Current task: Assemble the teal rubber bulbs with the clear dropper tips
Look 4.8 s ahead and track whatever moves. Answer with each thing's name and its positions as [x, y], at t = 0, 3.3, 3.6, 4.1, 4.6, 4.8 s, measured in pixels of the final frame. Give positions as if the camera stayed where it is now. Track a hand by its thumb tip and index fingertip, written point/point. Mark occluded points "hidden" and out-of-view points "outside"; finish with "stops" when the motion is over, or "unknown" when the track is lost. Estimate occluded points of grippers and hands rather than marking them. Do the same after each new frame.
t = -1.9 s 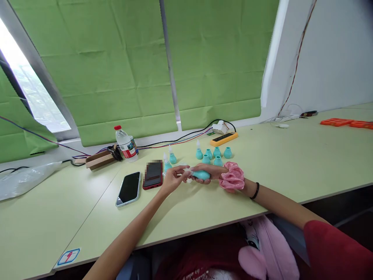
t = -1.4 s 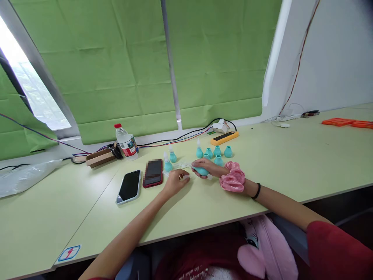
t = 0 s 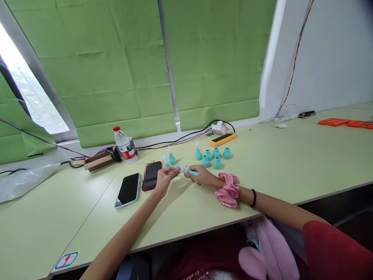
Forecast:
teal rubber bulb: [194, 173] [189, 157] stops
clear dropper tip: [185, 171] [187, 149] stops
left hand: [179, 168]/[180, 170] [184, 179]/[185, 180] [181, 181]/[183, 176] stops
right hand: [185, 175]/[190, 177] [185, 176]/[178, 172] [191, 177]/[183, 168] [199, 177]/[191, 175] [197, 179]/[194, 176] [197, 179]/[196, 178]

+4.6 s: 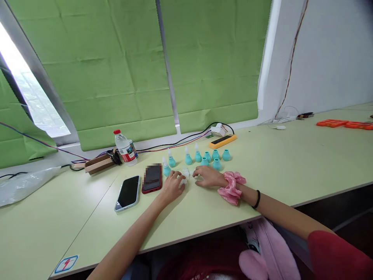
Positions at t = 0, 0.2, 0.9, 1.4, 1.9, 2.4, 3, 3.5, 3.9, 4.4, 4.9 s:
clear dropper tip: [185, 182] [184, 181] [187, 185] stops
left hand: [183, 184]/[187, 179] [182, 184]/[185, 179] [185, 187]/[190, 184] [185, 189]/[191, 187] [188, 187]/[190, 187] [190, 190]/[188, 184] [191, 190]/[189, 187] stops
right hand: [197, 182]/[194, 178] [197, 181]/[196, 181] [196, 181]/[192, 182] [194, 186]/[193, 184] [194, 184]/[191, 182] [192, 188]/[190, 185] [191, 188]/[189, 185] [191, 189]/[191, 187] stops

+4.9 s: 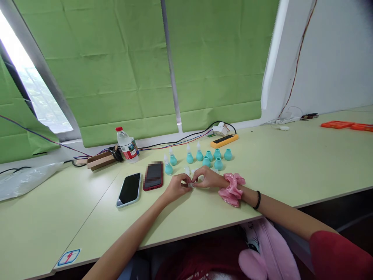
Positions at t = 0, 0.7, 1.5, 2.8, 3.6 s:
teal rubber bulb: [218, 164] [218, 164] [218, 164] [218, 164] [197, 171]
clear dropper tip: [191, 184] [191, 185] [192, 184] [192, 182] [184, 170]
left hand: [192, 188]/[192, 185] [192, 188]/[192, 185] [192, 189]/[192, 187] [190, 186]/[193, 181] [181, 171]/[181, 166]
right hand: [193, 186]/[192, 186] [194, 186]/[193, 186] [198, 183]/[194, 185] [216, 164]/[220, 160] [195, 174]/[189, 167]

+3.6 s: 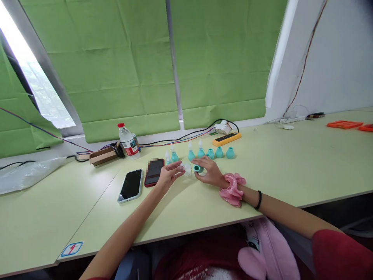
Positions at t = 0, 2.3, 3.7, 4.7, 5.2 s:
teal rubber bulb: [199, 169] [205, 175] [204, 165] [200, 173] [201, 173]
clear dropper tip: [185, 167] [195, 172] [194, 166] [191, 171] [191, 173]
left hand: [183, 168]/[182, 163] [190, 178]/[197, 169] [199, 181]/[202, 177] [187, 167]/[188, 171] [190, 170]/[189, 174]
right hand: [196, 172]/[191, 164] [196, 172]/[197, 176] [198, 170]/[199, 170] [196, 176]/[197, 176] [196, 179]/[200, 180]

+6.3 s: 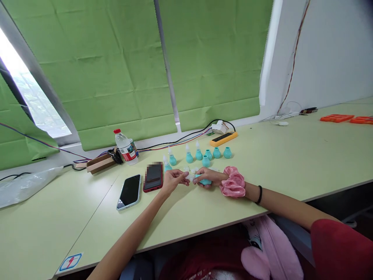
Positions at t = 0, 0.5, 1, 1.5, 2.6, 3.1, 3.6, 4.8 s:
teal rubber bulb: hidden [204, 163] [216, 157] [219, 161] stops
clear dropper tip: [191, 177] [192, 167] [213, 144] [217, 149] stops
left hand: [188, 173]/[188, 177] [187, 171]/[190, 177] [190, 180]/[194, 177] [188, 180]/[191, 179] [188, 179]/[193, 179] [186, 179]/[191, 179] [186, 178]/[191, 178] [184, 176]/[189, 175]

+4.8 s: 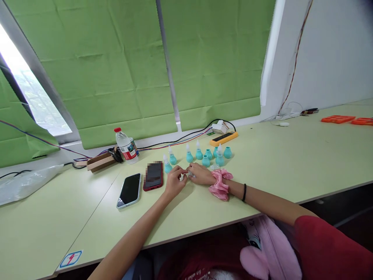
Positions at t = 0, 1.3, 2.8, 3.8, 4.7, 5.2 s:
left hand: [185, 175]/[189, 174] [185, 172]/[184, 170] [183, 169]/[184, 168] [186, 174]/[188, 166] [186, 169]/[188, 164] [186, 170]/[186, 163]
right hand: [190, 176]/[187, 174] [189, 177]/[186, 167] [189, 176]/[187, 166] [190, 169]/[188, 163] [191, 180]/[186, 167] [190, 178]/[185, 165]

